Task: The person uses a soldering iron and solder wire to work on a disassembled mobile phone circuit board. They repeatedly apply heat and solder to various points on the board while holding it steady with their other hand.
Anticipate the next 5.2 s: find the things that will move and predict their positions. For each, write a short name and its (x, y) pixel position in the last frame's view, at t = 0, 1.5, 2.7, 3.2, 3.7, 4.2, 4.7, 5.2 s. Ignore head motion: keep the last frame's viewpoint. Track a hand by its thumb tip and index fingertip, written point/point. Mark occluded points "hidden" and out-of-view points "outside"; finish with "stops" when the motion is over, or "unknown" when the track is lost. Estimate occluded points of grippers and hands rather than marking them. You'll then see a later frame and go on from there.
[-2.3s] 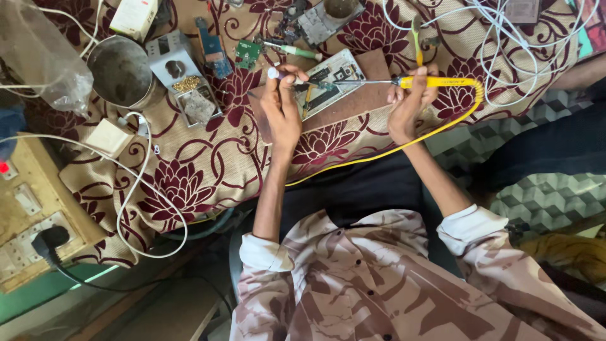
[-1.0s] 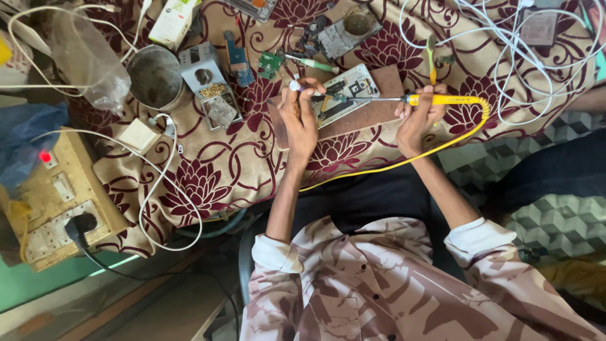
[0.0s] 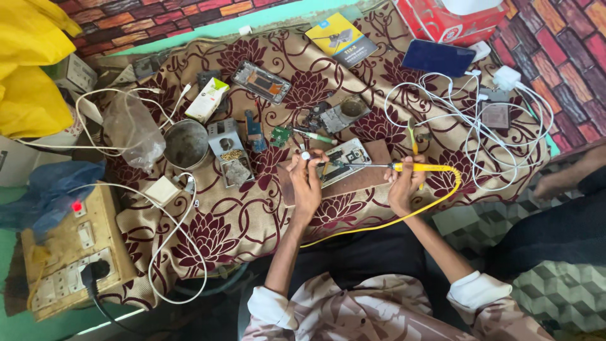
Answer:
yellow soldering iron: (405, 167) (407, 169) (402, 111) (383, 107) (381, 104) (418, 143) (414, 168) (414, 174)
right hand: (409, 157)/(407, 163) (408, 160)/(411, 162) (399, 101)/(396, 104) (372, 99)/(378, 101) (371, 94)/(376, 99) (419, 144)/(413, 138) (418, 160)/(414, 161) (420, 167)/(413, 170)

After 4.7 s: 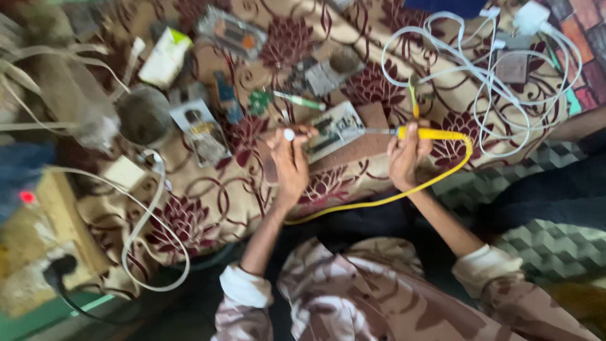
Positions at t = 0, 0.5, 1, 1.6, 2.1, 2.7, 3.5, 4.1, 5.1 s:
right hand: (418, 124)/(413, 124) (420, 132)/(411, 135) (414, 130)/(404, 135) stops

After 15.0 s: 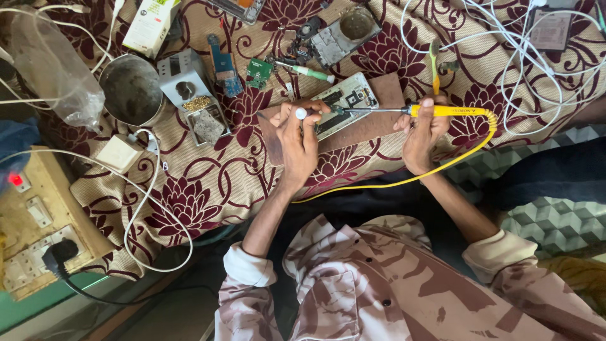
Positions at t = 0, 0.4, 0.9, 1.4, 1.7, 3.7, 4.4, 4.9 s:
yellow soldering iron: (424, 111) (425, 111) (425, 111) (426, 112) (426, 111) hidden (468, 73) (433, 92)
thin tool with white round cap: (301, 114) (300, 114) (301, 116) (301, 115) (301, 115) (291, 96) (294, 97) (296, 102)
left hand: (311, 113)/(318, 116) (311, 114)/(317, 114) (310, 115)/(317, 118) (311, 116)/(318, 117) (311, 116)/(317, 117) (304, 102)/(314, 99) (304, 104)/(316, 99) (306, 110)/(319, 106)
right hand: (429, 102)/(419, 109) (430, 101)/(420, 108) (429, 102)/(419, 109) (431, 102)/(423, 108) (431, 102)/(422, 108) outside/(391, 7) (473, 76)/(469, 63) (442, 83)/(429, 87)

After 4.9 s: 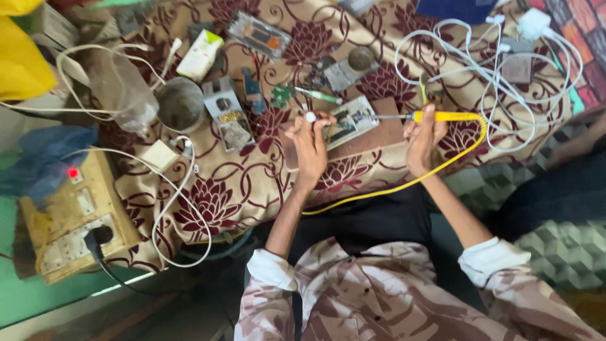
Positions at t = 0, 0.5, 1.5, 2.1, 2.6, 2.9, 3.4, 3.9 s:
yellow soldering iron: (426, 117) (418, 129) (418, 142) stops
thin tool with white round cap: (311, 117) (311, 122) (303, 128) (310, 128) (318, 131) stops
right hand: (432, 109)/(422, 113) (427, 123)/(416, 122) (420, 134)/(417, 137) (423, 132)/(419, 137) (425, 129)/(421, 134) (427, 126)/(422, 133) (424, 126)/(419, 132) (421, 127)/(420, 135)

